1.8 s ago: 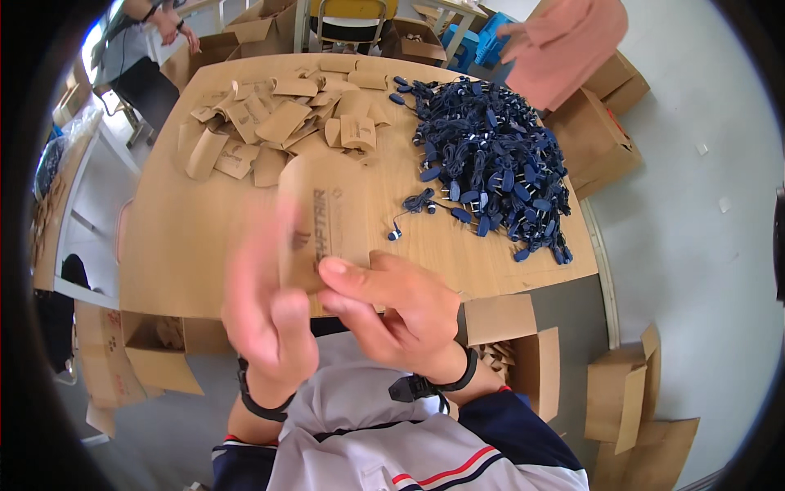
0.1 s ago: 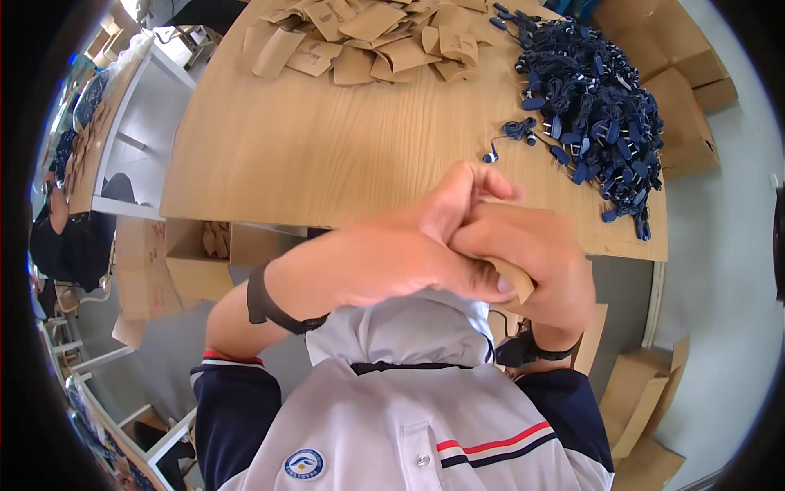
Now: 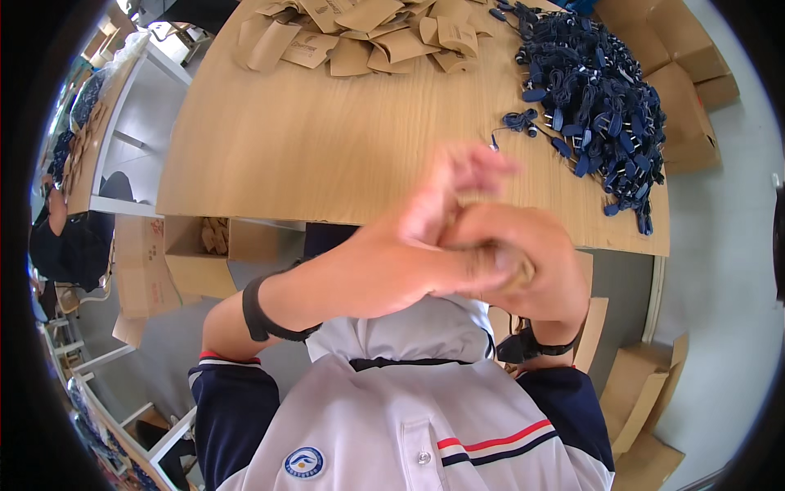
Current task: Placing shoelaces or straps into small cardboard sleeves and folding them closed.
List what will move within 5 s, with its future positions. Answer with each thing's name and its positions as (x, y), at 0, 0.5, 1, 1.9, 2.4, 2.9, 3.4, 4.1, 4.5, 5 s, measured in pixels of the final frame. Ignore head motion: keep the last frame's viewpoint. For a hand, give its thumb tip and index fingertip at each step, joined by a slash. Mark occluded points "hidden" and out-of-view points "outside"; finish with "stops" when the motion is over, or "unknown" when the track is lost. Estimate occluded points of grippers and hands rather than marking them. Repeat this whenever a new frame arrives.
brown cardboard sleeve: (509, 260) (539, 163) (529, 159) (447, 195) (461, 338) (394, 281) (565, 319) hidden hidden hidden
coiled navy earphone cord: (520, 122) (520, 122) (520, 122) (520, 122) (520, 122) (520, 122) (523, 119) (479, 212) (465, 170) (444, 145)
left hand: (487, 276)/(496, 173) (504, 214)/(497, 214) (466, 216)/(506, 148) (444, 191)/(458, 175) (500, 295)/(509, 297) (514, 304)/(536, 246) (510, 117)/(503, 94) (455, 171)/(480, 185) (454, 166)/(455, 141) (449, 161)/(413, 100)
right hand: (451, 269)/(451, 235) (501, 196)/(509, 139) (504, 194)/(505, 178) (497, 210)/(495, 169) (483, 363)/(459, 327) (520, 314)/(444, 248) (594, 324)/(620, 317) (516, 213)/(527, 166) (441, 215)/(471, 163) (518, 172)/(522, 147)

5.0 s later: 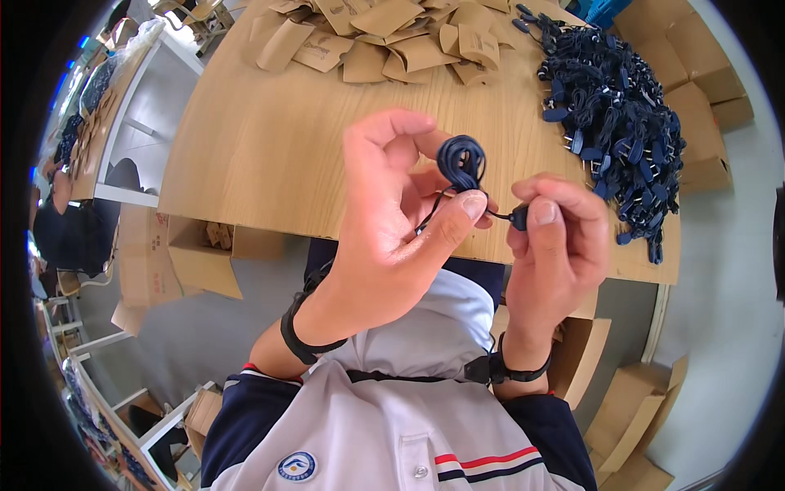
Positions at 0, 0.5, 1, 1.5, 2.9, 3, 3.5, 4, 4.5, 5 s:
coiled navy earphone cord: (464, 174) (502, 218) (487, 221) (564, 145) (553, 194) (517, 178) (515, 225) (497, 211) (454, 206) hidden
brown cardboard sleeve: (364, 64) (364, 64) (364, 64) (367, 64) (463, 221) (459, 220) (461, 225) (463, 230) (435, 222) (431, 174)
left hand: (469, 194)/(434, 122) (483, 220)/(490, 193) (484, 262)/(505, 144) (349, 51)/(376, 41) (521, 259)/(525, 216) (518, 256)/(518, 214) (531, 258)/(535, 223) (513, 263)/(519, 234) (473, 248)/(488, 231) (440, 179)/(477, 174)
right hand: (539, 209)/(546, 182) (556, 204)/(581, 172) (489, 240)/(496, 175) (565, 149)/(574, 123) (594, 194)/(580, 87) (558, 219)/(551, 117) (545, 241)/(555, 213) (515, 205)/(515, 175) (475, 224)/(462, 205) (496, 217)/(519, 164)

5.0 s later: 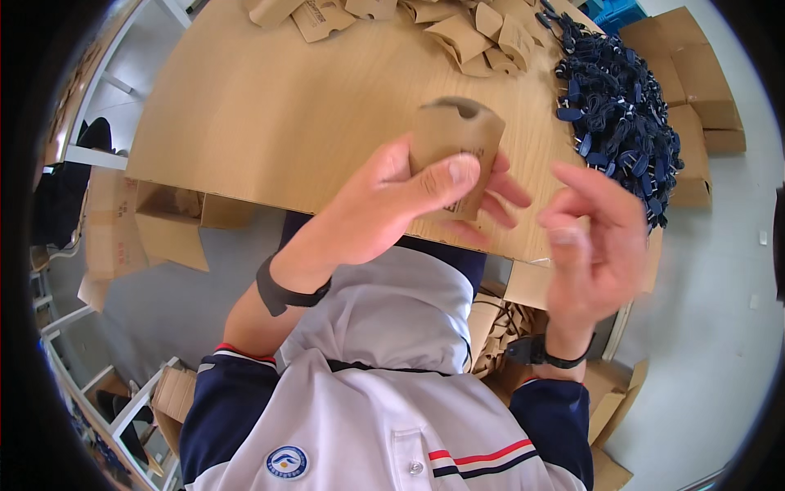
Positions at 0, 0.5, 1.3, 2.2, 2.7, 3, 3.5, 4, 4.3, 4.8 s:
brown cardboard sleeve: (454, 157) (596, 148) (561, 281) (570, 236) (560, 262) (550, 238) (602, 263) (557, 245) (522, 330) (582, 270)
left hand: (476, 166)/(501, 164) (531, 202)/(531, 119) (532, 279)/(479, 215) (506, 270)/(574, 146) (490, 244)/(530, 233) (538, 235)/(607, 162) (557, 210)/(588, 188) (522, 225)/(531, 211) (509, 307)/(523, 296) (535, 275)/(539, 254)
right hand: (525, 214)/(559, 163) (529, 216)/(572, 185) (483, 300)/(445, 268) (514, 247)/(501, 188) (567, 225)/(560, 174) (544, 230)/(561, 217) (545, 240)/(595, 214) (528, 210)/(553, 169) (474, 329)/(474, 289) (554, 277)/(521, 235)

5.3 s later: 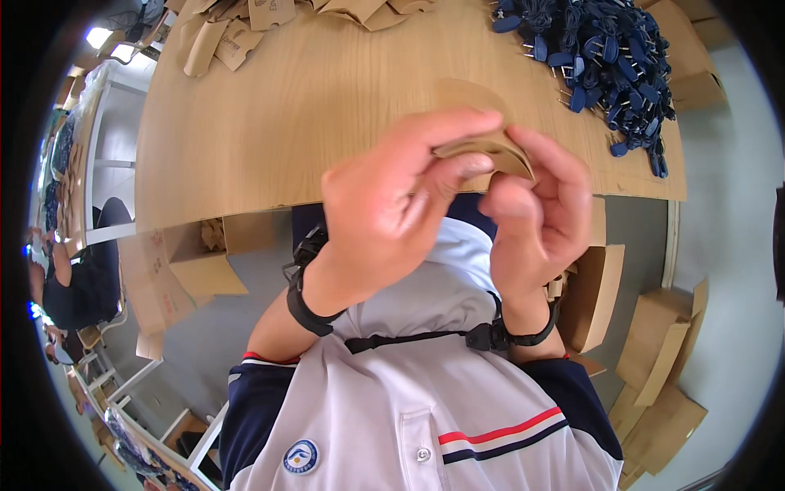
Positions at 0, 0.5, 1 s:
brown cardboard sleeve: (483, 141) (655, 245) hidden
left hand: (469, 152)/(481, 115) (507, 425)/(555, 401) (349, 364)/(334, 376)
right hand: (548, 179)/(533, 129) (655, 274)/(658, 265) (565, 115)/(561, 84)

